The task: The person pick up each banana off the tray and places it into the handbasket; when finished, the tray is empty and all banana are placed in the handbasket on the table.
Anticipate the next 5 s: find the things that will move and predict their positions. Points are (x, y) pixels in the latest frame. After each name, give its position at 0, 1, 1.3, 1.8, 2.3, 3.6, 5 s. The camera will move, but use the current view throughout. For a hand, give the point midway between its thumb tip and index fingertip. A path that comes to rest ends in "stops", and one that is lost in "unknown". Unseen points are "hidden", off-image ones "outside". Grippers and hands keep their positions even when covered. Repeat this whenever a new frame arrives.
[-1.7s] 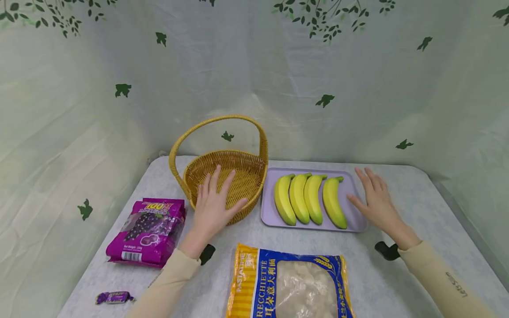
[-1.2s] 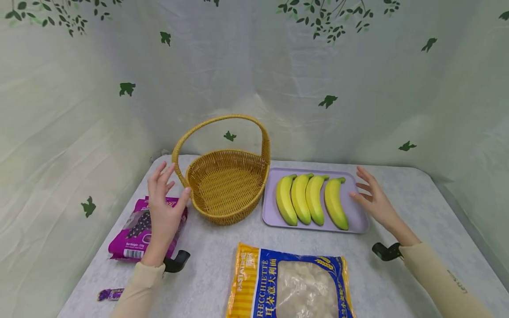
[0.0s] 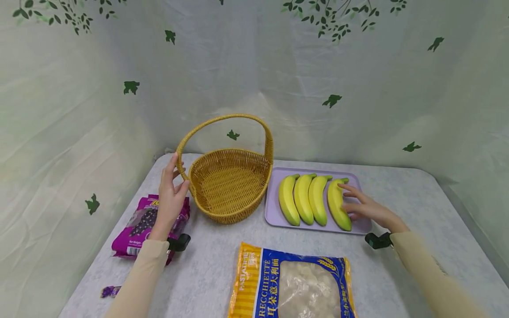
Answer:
yellow banana: (336, 204) (326, 196) (301, 196) (255, 191) (228, 183) (211, 193) (212, 193)
right hand: (333, 195) (315, 188) (289, 190) (243, 188) (215, 180) (201, 194) (303, 168)

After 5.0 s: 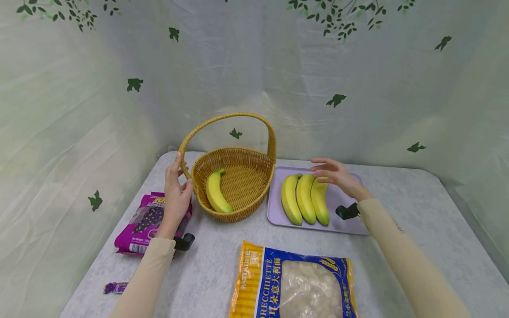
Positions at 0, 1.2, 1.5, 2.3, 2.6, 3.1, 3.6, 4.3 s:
yellow banana: (319, 201) (318, 198) (320, 197) (269, 191) (245, 185) (229, 180) (229, 186) (228, 189)
right hand: (306, 168) (309, 191) (311, 187) (259, 185) (236, 180) (219, 175) (217, 185) (219, 183)

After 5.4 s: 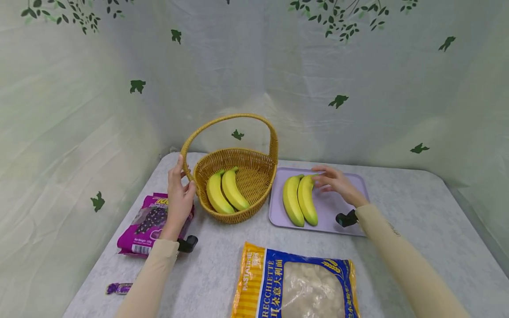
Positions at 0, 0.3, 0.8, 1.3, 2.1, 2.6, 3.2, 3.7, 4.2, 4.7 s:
yellow banana: (305, 200) (305, 200) (305, 200) (303, 200) (285, 197) (258, 193) (241, 178) (242, 180) stops
right hand: (307, 173) (311, 179) (299, 187) (294, 189) (275, 188) (247, 185) (229, 169) (229, 172) (229, 182) (233, 172)

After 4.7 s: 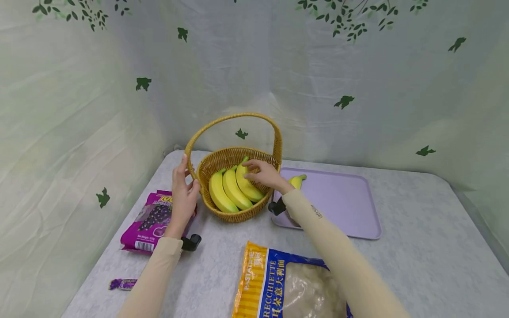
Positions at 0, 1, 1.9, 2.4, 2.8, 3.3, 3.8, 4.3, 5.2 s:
yellow banana: (295, 185) (295, 185) (292, 202) (293, 199) (293, 199) (272, 196) (254, 181) stops
right hand: (237, 171) (289, 177) (282, 193) (285, 191) (286, 190) (266, 187) (246, 169) stops

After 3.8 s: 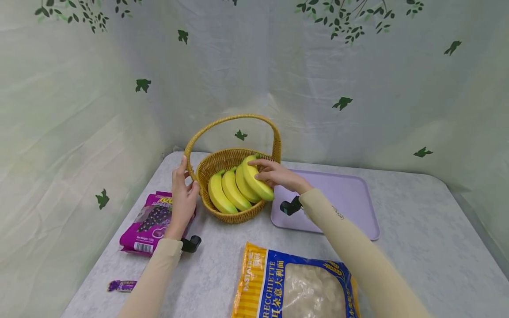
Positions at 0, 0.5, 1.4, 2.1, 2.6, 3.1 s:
yellow banana: (254, 179) (250, 182) (252, 179) (254, 177) (250, 171) (251, 167)

